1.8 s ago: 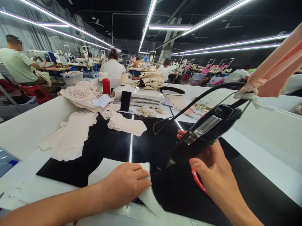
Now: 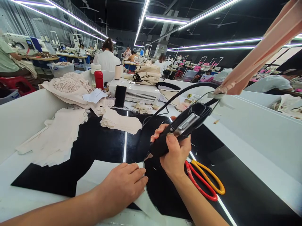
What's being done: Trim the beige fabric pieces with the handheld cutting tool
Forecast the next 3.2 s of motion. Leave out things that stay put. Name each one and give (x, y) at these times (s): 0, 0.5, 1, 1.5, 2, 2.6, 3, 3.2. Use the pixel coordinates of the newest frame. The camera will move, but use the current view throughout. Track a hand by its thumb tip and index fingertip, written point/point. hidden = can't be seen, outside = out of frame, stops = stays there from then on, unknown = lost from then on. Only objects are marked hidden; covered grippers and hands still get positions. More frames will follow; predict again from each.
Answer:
black handheld cutting tool: (181, 129) (179, 130) (176, 131) (175, 130) (180, 129) (175, 130) (173, 130) (172, 131)
left hand: (143, 181)/(145, 178) (143, 181)/(145, 178) (143, 180)/(144, 174) (145, 183)/(143, 171) stops
right hand: (164, 130)/(170, 122) (164, 131)/(168, 125) (160, 132)/(167, 123) (159, 132)/(165, 123) (164, 131)/(169, 125) (159, 131)/(165, 124) (156, 131)/(163, 125) (156, 132)/(162, 126)

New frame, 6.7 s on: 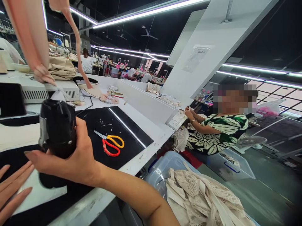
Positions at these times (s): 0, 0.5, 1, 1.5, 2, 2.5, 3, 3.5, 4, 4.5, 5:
black handheld cutting tool: hidden hidden (72, 129) (76, 132) (76, 132) (76, 132) (75, 133) (75, 133) (78, 130) (74, 133) (78, 135)

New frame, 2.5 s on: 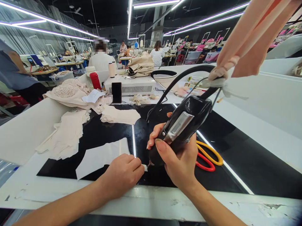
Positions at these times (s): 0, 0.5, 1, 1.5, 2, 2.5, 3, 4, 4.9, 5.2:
black handheld cutting tool: (180, 129) (176, 129) (176, 129) (180, 127) (175, 129) (179, 133) (179, 133) (184, 131) (173, 125) (168, 125)
left hand: (139, 165)/(136, 176) (141, 166)/(138, 175) (140, 167)/(138, 175) (141, 168)/(138, 175) (140, 169)/(139, 173) (140, 169)/(140, 171) (141, 170)/(140, 171) (128, 160)/(134, 163) (128, 162)/(135, 165) (128, 162)/(135, 165)
right hand: (153, 135)/(166, 131) (150, 135)/(164, 130) (149, 135)/(163, 130) (152, 132)/(167, 128) (151, 133)/(163, 130) (151, 138)/(164, 131) (151, 139)/(164, 130) (158, 135)/(171, 129) (149, 130)/(162, 123) (143, 130)/(156, 124)

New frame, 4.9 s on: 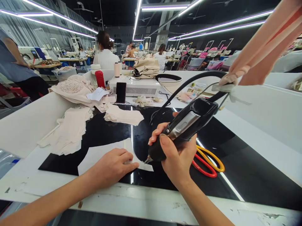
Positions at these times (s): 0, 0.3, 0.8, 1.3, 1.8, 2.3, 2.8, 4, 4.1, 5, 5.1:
black handheld cutting tool: (183, 129) (177, 128) (174, 129) (186, 131) (184, 135) (190, 132) (190, 136) (184, 125) (183, 124) (179, 124) (182, 122)
pale curved fabric piece: (111, 154) (111, 155) (110, 154) (111, 155) (111, 155) (111, 155) (111, 155) (129, 173) stops
left hand: (130, 162)/(136, 165) (130, 162)/(137, 165) (130, 162)/(137, 165) (130, 162)/(136, 165) (129, 162)/(137, 165) (129, 162)/(137, 165) (130, 162)/(137, 165) (143, 172)/(147, 153) (143, 172)/(146, 154) (141, 173)/(143, 158) (142, 173)/(143, 158)
right hand: (158, 132)/(170, 126) (151, 132)/(164, 127) (152, 131)/(164, 127) (161, 133)/(172, 127) (157, 139)/(170, 130) (161, 135)/(173, 128) (163, 138)/(175, 130) (162, 126)/(172, 123) (161, 126)/(171, 123) (158, 125)/(167, 122) (158, 125)/(169, 121)

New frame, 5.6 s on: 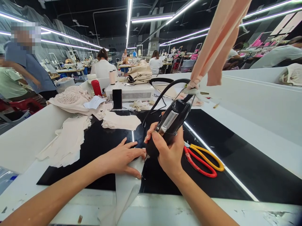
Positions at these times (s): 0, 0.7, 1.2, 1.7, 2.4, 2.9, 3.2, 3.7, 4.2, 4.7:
black handheld cutting tool: (168, 127) (171, 133) (171, 134) (179, 132) (183, 136) (194, 144) (196, 142) (167, 117) (158, 116) (157, 117)
pale curved fabric piece: (128, 183) (128, 184) (127, 184) (125, 189) (124, 173) (125, 174) (125, 175) (124, 177) stops
left hand: (142, 179)/(143, 163) (141, 179)/(147, 160) (139, 184)/(148, 157) (130, 173)/(132, 169) (127, 156)/(137, 160) (132, 155)/(140, 158) (131, 157)/(139, 159) stops
right hand: (150, 130)/(159, 126) (150, 137)/(159, 131) (148, 139)/(157, 134) (155, 137)/(164, 131) (161, 141)/(167, 133) (171, 152)/(176, 131) (172, 149)/(176, 129) (149, 121)/(159, 114) (142, 121)/(150, 116) (139, 122)/(149, 118)

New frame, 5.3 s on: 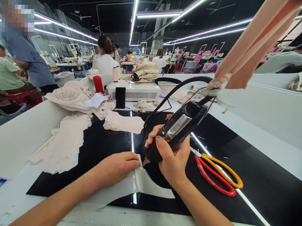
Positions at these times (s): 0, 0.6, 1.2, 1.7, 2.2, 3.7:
black handheld cutting tool: (176, 130) (188, 134) (179, 135) (187, 140) (217, 148) (204, 150)
pale curved fabric piece: (123, 186) (123, 186) (122, 186) (122, 186) (123, 185) (117, 178)
left hand: (131, 165)/(141, 169) (134, 169)/(142, 172) (135, 173)/(141, 174) (135, 172)/(142, 176) (131, 169)/(144, 173) (141, 187)/(149, 189)
right hand: (153, 134)/(163, 129) (162, 136)/(174, 128) (155, 138)/(167, 132) (159, 142)/(172, 135) (184, 152)/(194, 141) (174, 152)/(183, 143)

